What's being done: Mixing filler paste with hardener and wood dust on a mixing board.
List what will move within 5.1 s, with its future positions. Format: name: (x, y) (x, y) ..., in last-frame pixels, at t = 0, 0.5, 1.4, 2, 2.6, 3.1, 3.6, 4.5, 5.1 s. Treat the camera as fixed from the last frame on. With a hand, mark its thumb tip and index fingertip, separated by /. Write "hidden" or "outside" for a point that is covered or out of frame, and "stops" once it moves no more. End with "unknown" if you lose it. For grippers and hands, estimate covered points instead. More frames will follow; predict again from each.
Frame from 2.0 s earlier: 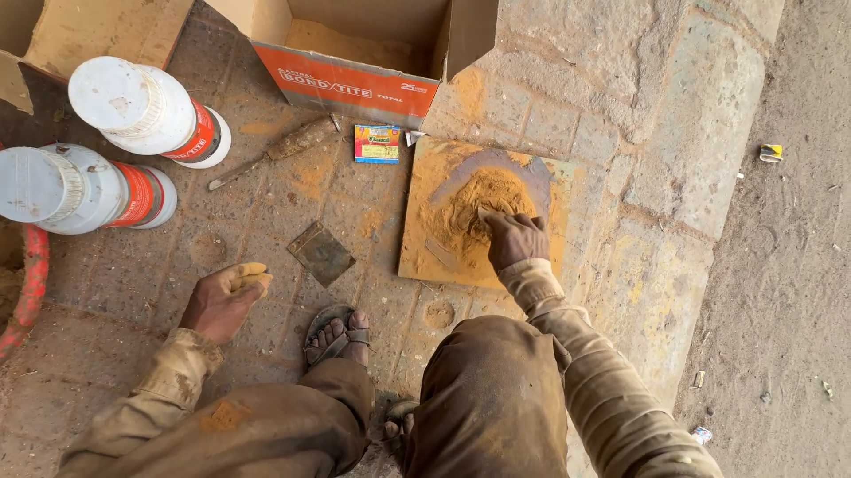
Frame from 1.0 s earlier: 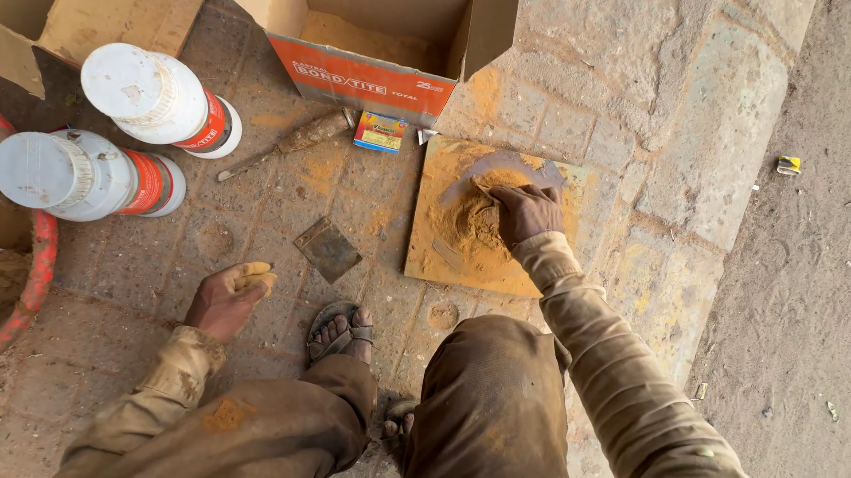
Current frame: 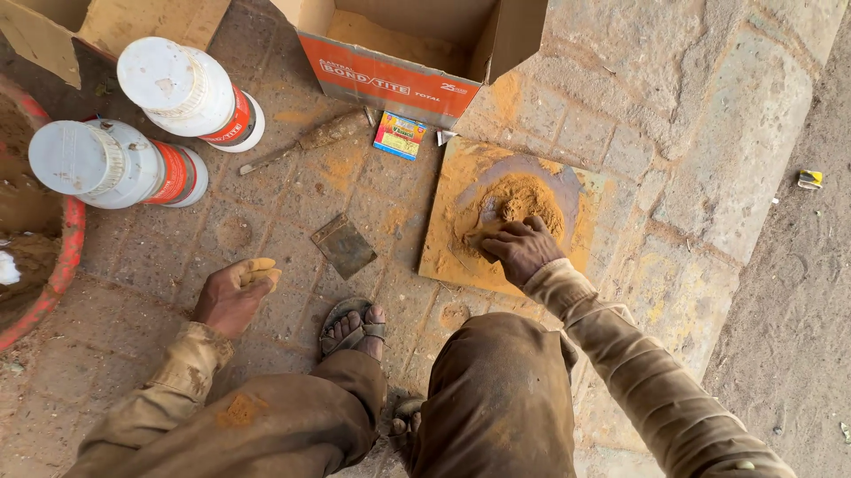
dark metal scraper blade: (481, 243) (482, 236) (492, 237) (544, 228) (510, 226) (526, 182) (502, 192) (502, 211) (531, 188)
right hand: (490, 243)/(476, 239) (492, 231)/(486, 222) (499, 247)/(488, 238) (549, 231)/(545, 223) (519, 221)/(509, 218) (525, 197)/(515, 194) (508, 207)/(498, 203) (512, 219)/(497, 209) (531, 203)/(523, 201)

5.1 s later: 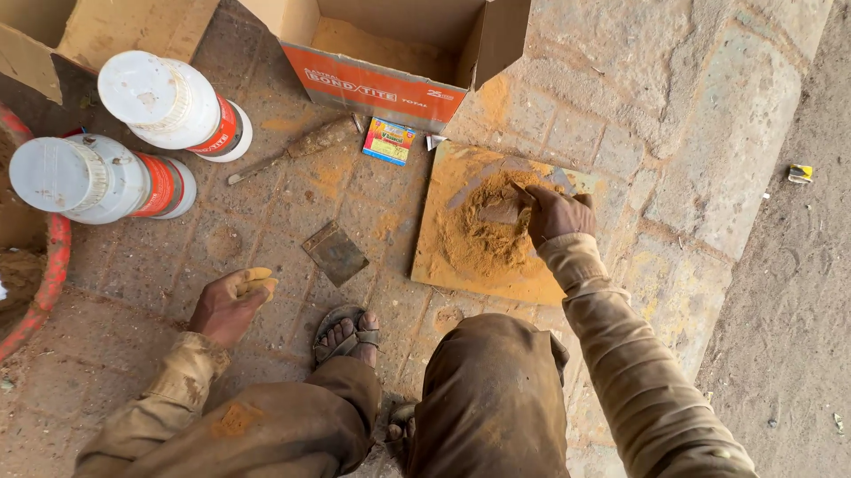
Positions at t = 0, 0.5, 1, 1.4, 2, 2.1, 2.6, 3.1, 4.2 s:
dark metal scraper blade: (524, 194) (504, 200) (530, 182) (505, 209) (517, 226) (537, 195) (556, 235) (530, 191) (472, 237)
right hand: (524, 209)/(516, 208) (510, 213)/(502, 210) (541, 183)/(534, 176) (507, 216)/(501, 213) (519, 227)/(512, 224) (538, 198)/(532, 194) (545, 237)/(539, 227) (529, 199)/(522, 190) (485, 227)/(467, 222)

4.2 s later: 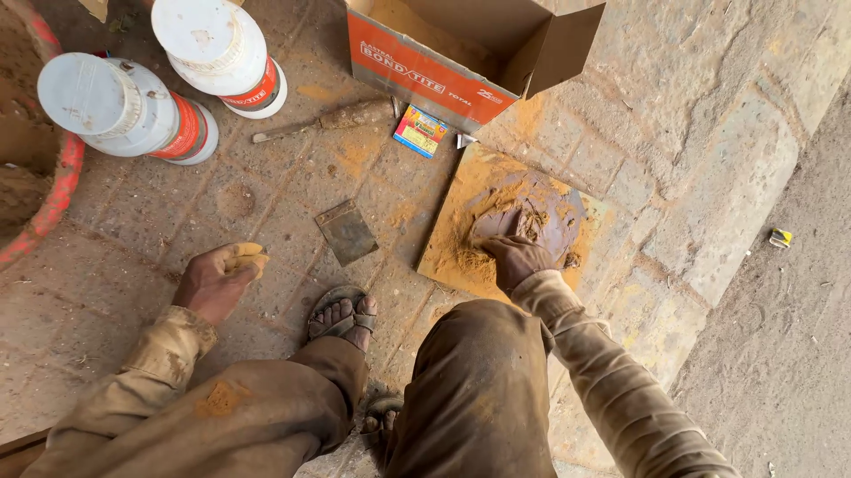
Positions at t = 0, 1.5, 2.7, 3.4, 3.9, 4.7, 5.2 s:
dark metal scraper blade: (484, 248) (522, 259) (486, 250) (539, 249) (538, 255) (521, 254) (511, 276)
stained square metal scraper blade: (346, 231) (346, 231) (346, 231) (358, 235) (373, 221) (516, 254) (525, 246)
left hand: (255, 269)/(257, 257) (248, 278)/(245, 264) (319, 160)/(313, 127) (371, 261)/(340, 201) (365, 206)/(360, 199) (489, 274)/(511, 257) (492, 260)/(515, 244)
right hand: (499, 241)/(481, 232) (515, 265)/(507, 262) (513, 256)/(502, 246) (555, 254)/(549, 245) (552, 255)/(549, 251) (527, 251)/(520, 249) (524, 279)/(514, 266)

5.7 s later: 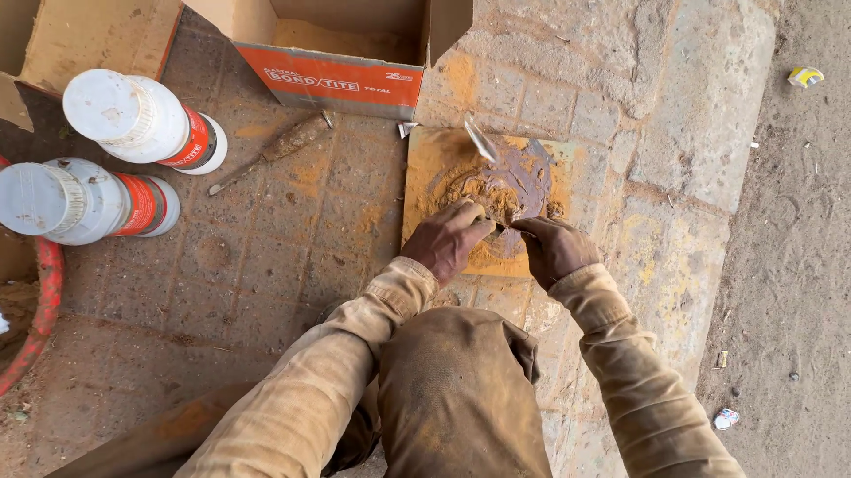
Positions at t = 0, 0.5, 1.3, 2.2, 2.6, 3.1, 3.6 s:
dark metal scraper blade: (519, 228) (521, 209) (562, 201) (555, 180) (550, 177) (506, 218) (503, 229)
stained square metal scraper blade: (488, 223) (458, 209) (409, 187) (399, 194) (392, 185) (394, 190) (389, 194)
left hand: (470, 228)/(486, 221) (452, 197)/(462, 190) (401, 190)/(398, 188) (394, 201)/(390, 195) (385, 193)/(383, 188) stops
right hand: (527, 233)/(515, 220) (530, 217)/(524, 204) (568, 202)/(565, 197) (561, 185)/(551, 175) (558, 182)/(546, 171) (509, 223)/(506, 215) (512, 246)/(498, 228)

